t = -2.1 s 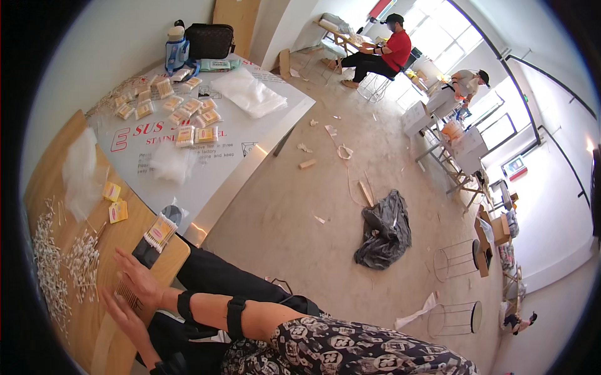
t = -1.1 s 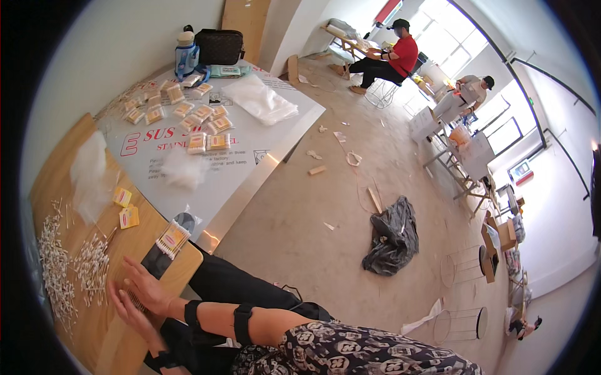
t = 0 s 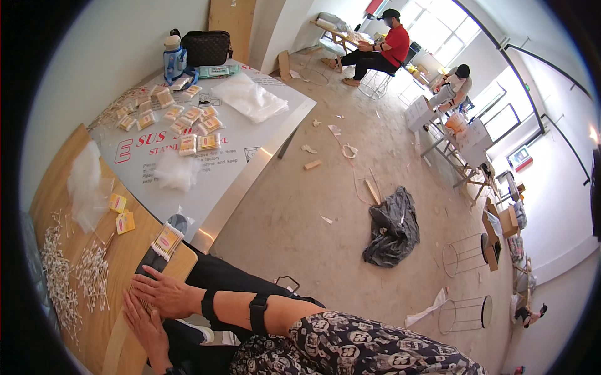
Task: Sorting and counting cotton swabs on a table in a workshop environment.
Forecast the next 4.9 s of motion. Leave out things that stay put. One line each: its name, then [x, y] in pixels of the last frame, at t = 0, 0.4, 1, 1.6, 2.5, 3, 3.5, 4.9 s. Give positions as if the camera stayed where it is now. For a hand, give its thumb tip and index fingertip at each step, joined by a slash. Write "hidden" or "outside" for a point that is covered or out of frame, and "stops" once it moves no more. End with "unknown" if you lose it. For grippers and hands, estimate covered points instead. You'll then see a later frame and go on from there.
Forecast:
right hand: [155, 315]/[133, 289] [162, 327]/[134, 286] [168, 325]/[132, 290] [153, 311]/[133, 291] [170, 313]/[141, 290] [176, 303]/[159, 292] [180, 301]/[166, 292] [162, 291]/[164, 284]

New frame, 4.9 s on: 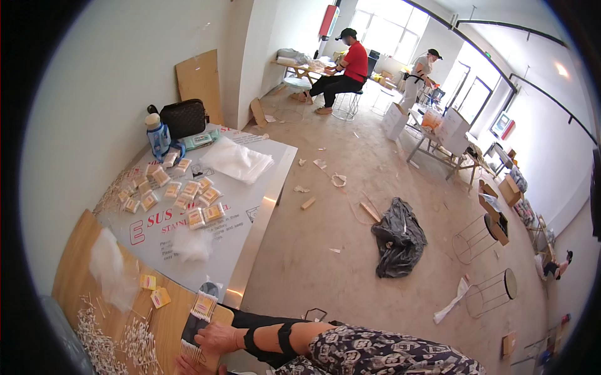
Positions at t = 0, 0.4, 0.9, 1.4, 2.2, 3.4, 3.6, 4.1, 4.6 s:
left hand: [221, 362]/[187, 355] [223, 362]/[186, 355] [215, 369]/[187, 356] [209, 372]/[186, 358] [214, 374]/[188, 360] [210, 367]/[180, 353] [203, 368]/[173, 355] stops
right hand: [206, 347]/[207, 342] [205, 345]/[208, 340] [206, 348]/[206, 341] [210, 357]/[205, 350] [205, 353]/[203, 348] [334, 222]/[335, 222] [423, 186]/[439, 183] [375, 214]/[374, 216] [227, 339]/[211, 327]

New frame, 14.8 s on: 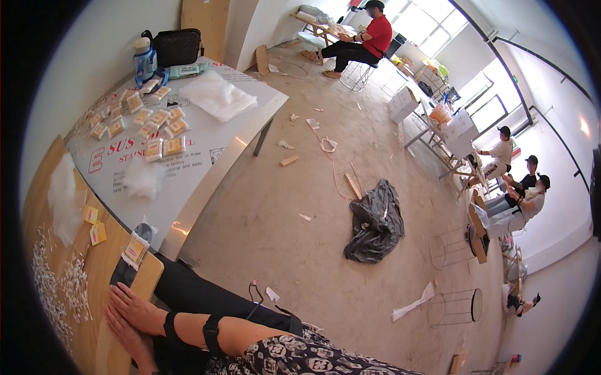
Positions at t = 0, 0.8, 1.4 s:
right hand: [125, 318]/[109, 300] [134, 307]/[118, 290] [136, 291]/[127, 287]

